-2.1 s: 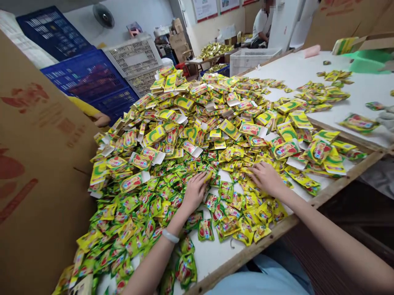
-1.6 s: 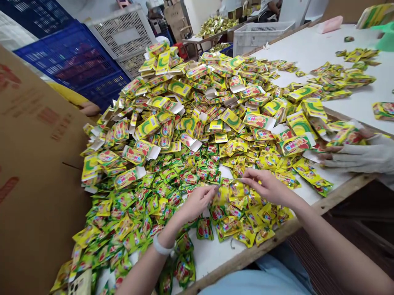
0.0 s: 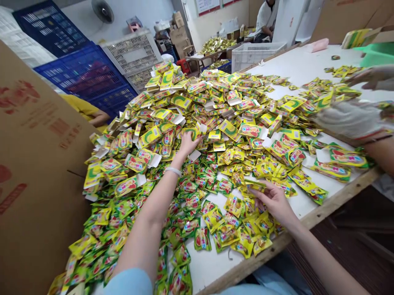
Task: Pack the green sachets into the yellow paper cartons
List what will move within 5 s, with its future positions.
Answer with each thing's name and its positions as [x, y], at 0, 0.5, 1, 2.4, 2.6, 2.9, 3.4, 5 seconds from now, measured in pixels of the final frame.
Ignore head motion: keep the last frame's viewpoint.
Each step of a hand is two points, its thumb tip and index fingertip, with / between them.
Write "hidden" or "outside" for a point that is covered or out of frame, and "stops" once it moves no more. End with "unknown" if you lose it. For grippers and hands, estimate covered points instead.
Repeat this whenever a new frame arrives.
yellow paper carton: [192, 134] [194, 173] [221, 211] hidden hidden hidden hidden hidden
yellow paper carton: hidden [208, 180] [208, 180] [208, 180] [208, 180] [208, 180] [209, 184] [238, 220]
bunch of yellow and green sachets: [254, 185] [250, 173] [227, 203] hidden hidden hidden hidden hidden
bunch of yellow and green sachets: hidden hidden hidden [248, 191] [244, 189] [234, 191] [254, 181] [246, 214]
left hand: [200, 136]/[193, 130] [210, 175]/[207, 170] [240, 230]/[237, 207] [228, 190]/[227, 187] [226, 186]/[232, 186] [231, 195]/[236, 195] [218, 184]/[213, 179] unknown
right hand: [251, 190]/[250, 187] [247, 177]/[247, 172] [235, 206]/[227, 210] [254, 194]/[256, 191] [249, 189]/[251, 191] [236, 197]/[240, 191] [253, 186]/[255, 189] [253, 224]/[248, 229]

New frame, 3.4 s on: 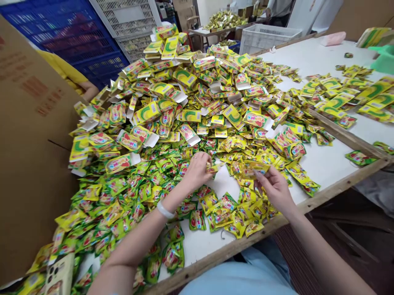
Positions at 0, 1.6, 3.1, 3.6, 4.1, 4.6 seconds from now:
yellow paper carton: [208, 168] [238, 203] hidden hidden hidden hidden
bunch of yellow and green sachets: [255, 169] [245, 199] hidden hidden hidden hidden
bunch of yellow and green sachets: hidden hidden [232, 172] [231, 172] [242, 178] [256, 172]
right hand: [255, 173]/[255, 176] [251, 208]/[246, 212] [237, 169]/[237, 172] [232, 169]/[236, 157] [247, 185]/[240, 184] [258, 175]/[260, 180]

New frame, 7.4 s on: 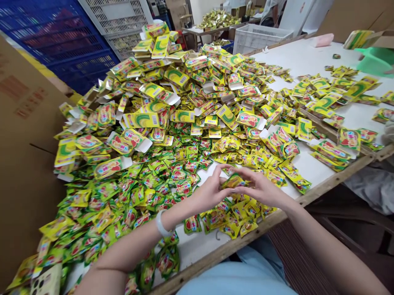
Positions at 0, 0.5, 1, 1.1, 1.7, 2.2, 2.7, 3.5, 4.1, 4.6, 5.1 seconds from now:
yellow paper carton: hidden [203, 115] [212, 162] [215, 178] [224, 205] [255, 182] hidden hidden hidden hidden hidden
yellow paper carton: [227, 116] [227, 116] [227, 116] [227, 116] [227, 116] [227, 116] [227, 116] [227, 116] [227, 116] [226, 130] hidden
bunch of yellow and green sachets: [233, 181] [250, 177] [251, 170] [253, 163] [236, 193] hidden hidden hidden hidden hidden hidden
bunch of yellow and green sachets: hidden hidden hidden hidden hidden hidden [251, 159] [235, 170] [237, 168] [258, 171] [244, 164]
left hand: [237, 192]/[234, 170] [216, 125]/[208, 110] unknown
right hand: [235, 188]/[230, 175] [249, 182]/[248, 184] [247, 174]/[247, 172] [246, 170]/[246, 167] [247, 197]/[239, 200] [278, 175]/[273, 177] [249, 163]/[252, 161] [245, 169]/[251, 169] [239, 170]/[241, 164] [255, 174]/[257, 175] [240, 168]/[242, 163]

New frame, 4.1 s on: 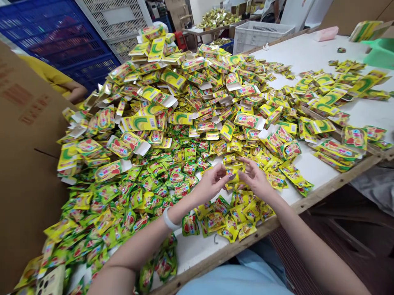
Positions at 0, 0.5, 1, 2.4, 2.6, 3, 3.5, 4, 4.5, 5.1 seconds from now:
yellow paper carton: [206, 126] [206, 126] [206, 126] [206, 126] [206, 126] [206, 126] [206, 126] [206, 126] [206, 126] [188, 153]
bunch of yellow and green sachets: [234, 170] [256, 173] [239, 168] hidden hidden hidden hidden hidden hidden hidden
bunch of yellow and green sachets: hidden hidden hidden hidden hidden hidden [251, 182] [208, 176] [209, 179] [229, 180]
left hand: [232, 174]/[226, 178] [228, 140]/[226, 130] unknown
right hand: [236, 172]/[238, 166] [252, 176]/[256, 177] [234, 172]/[237, 166] [242, 179]/[243, 177] [234, 205]/[236, 191] [240, 200]/[235, 193] [249, 176]/[250, 180] [212, 178]/[217, 174] [211, 176]/[218, 173] [233, 181]/[231, 182]

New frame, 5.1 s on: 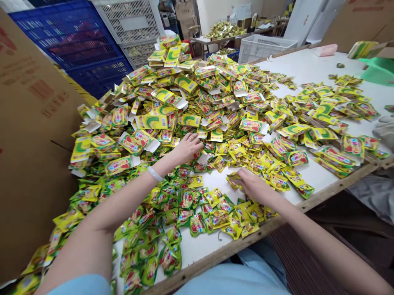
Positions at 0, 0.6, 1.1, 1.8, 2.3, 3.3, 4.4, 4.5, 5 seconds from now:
yellow paper carton: [197, 151] [219, 186] [227, 199] [288, 127] hidden hidden hidden hidden hidden
yellow paper carton: [216, 136] [216, 136] [216, 136] [216, 136] [216, 136] [219, 132] [224, 193] [225, 187] [260, 173]
bunch of yellow and green sachets: hidden hidden hidden hidden [230, 177] [259, 167] [230, 188] [233, 183] hidden
left hand: [193, 154]/[202, 148] [234, 201]/[230, 189] [239, 215]/[235, 187] [203, 176]/[203, 166] [193, 168]/[195, 163] [215, 134]/[219, 136] [241, 207]/[237, 191] [240, 208]/[237, 192] [236, 200]/[238, 178]
right hand: [238, 180]/[236, 181] [229, 178]/[224, 178] [239, 193]/[243, 203] [284, 135]/[284, 139] [228, 172]/[234, 172] [256, 174]/[255, 169] [237, 191]/[225, 192] [238, 189]/[229, 188] [272, 177]/[269, 179]

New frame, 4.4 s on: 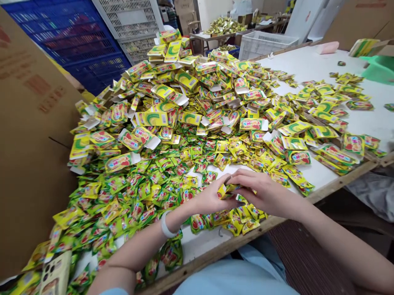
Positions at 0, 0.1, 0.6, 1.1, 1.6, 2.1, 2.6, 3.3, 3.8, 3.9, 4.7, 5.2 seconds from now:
yellow paper carton: [225, 190] [227, 184] [262, 170] hidden hidden hidden hidden hidden hidden hidden hidden hidden
yellow paper carton: [254, 125] [254, 125] [254, 125] [254, 125] [254, 125] [254, 125] [244, 132] [238, 182] [240, 193] [240, 198] hidden hidden
bunch of yellow and green sachets: hidden hidden hidden [240, 176] [225, 166] [261, 165] [280, 161] [246, 175] hidden hidden hidden hidden
bunch of yellow and green sachets: hidden hidden hidden hidden hidden hidden hidden hidden hidden hidden [221, 162] [227, 168]
left hand: [243, 204]/[238, 188] [242, 204]/[239, 190] [237, 197]/[239, 176] [212, 168]/[209, 167] [227, 164]/[227, 163] [252, 135]/[259, 125] [250, 145]/[249, 136] [249, 200]/[248, 170] [248, 210]/[246, 177] [250, 215]/[247, 179] [196, 166]/[195, 165] [227, 168]/[226, 166]
right hand: [239, 188]/[227, 189] [240, 186]/[231, 185] [274, 175]/[270, 177] [236, 175]/[241, 174] [231, 164]/[237, 169] [254, 169]/[253, 166] [277, 164]/[277, 163] [248, 181]/[245, 178] [249, 189]/[248, 199] [247, 196]/[246, 207] [221, 163]/[224, 160] [231, 166]/[236, 163]

